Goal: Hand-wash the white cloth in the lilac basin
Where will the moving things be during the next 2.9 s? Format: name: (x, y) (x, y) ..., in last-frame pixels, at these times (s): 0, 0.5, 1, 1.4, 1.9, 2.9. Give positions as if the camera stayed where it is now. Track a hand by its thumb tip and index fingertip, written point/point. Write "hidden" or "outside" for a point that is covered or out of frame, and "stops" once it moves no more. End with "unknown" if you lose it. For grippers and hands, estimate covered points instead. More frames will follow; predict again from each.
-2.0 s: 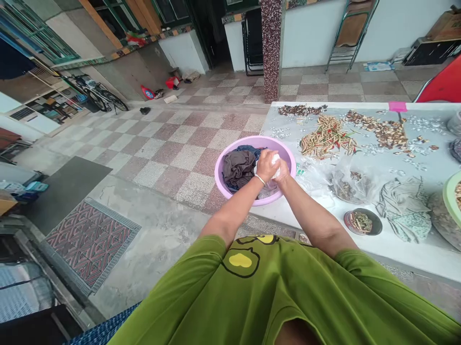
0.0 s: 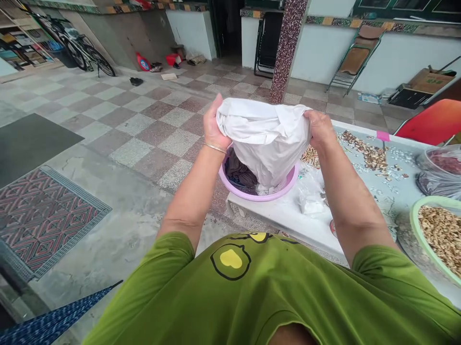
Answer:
white cloth: (264, 136) (268, 174) (274, 160) (273, 160) (273, 168) (269, 170)
left hand: (221, 96)/(240, 101) (265, 184)/(259, 182) (253, 136)/(251, 140) (254, 145)/(252, 147) (260, 167)/(261, 159) (251, 158)/(250, 157)
right hand: (299, 109)/(298, 117) (276, 178)/(278, 174) (300, 136)/(302, 137) (301, 127)/(299, 134) (258, 189)/(260, 185) (291, 145)/(292, 145)

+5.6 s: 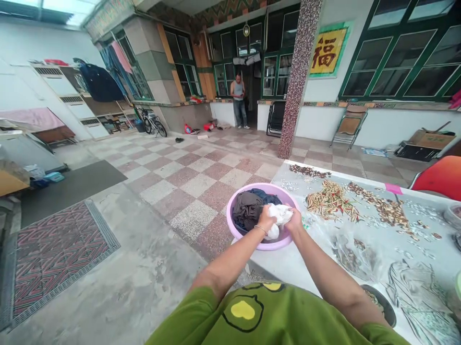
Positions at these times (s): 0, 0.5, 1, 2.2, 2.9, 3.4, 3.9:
white cloth: (279, 218) (277, 222) (270, 227) (275, 229) (274, 219) (278, 220) (277, 224)
left hand: (275, 219)/(271, 207) (279, 217)/(274, 209) (269, 211)/(268, 216) (271, 243)/(271, 228) (276, 204)/(275, 195) (280, 211)/(274, 210) (282, 216)/(277, 212)

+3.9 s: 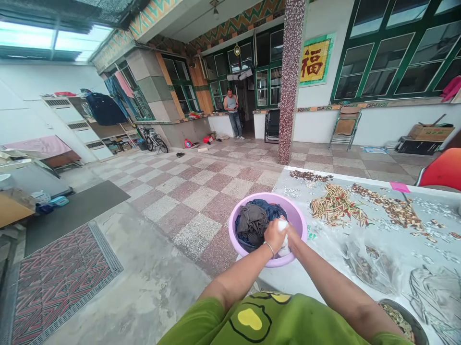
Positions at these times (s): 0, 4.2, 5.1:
right hand: (279, 216)/(276, 224) (290, 218)/(289, 219) (278, 223)/(277, 222)

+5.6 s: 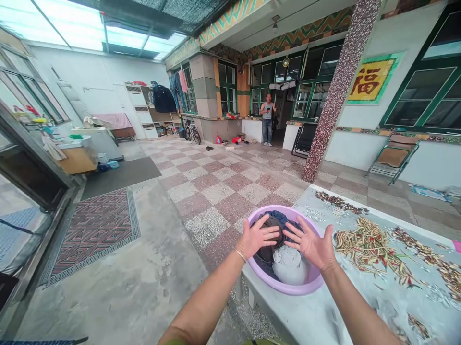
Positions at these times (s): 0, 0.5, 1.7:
left hand: (250, 214)/(270, 215) (242, 212)/(263, 216) (272, 242)/(269, 242)
right hand: (324, 221)/(295, 216) (317, 224)/(291, 224) (291, 256)/(285, 255)

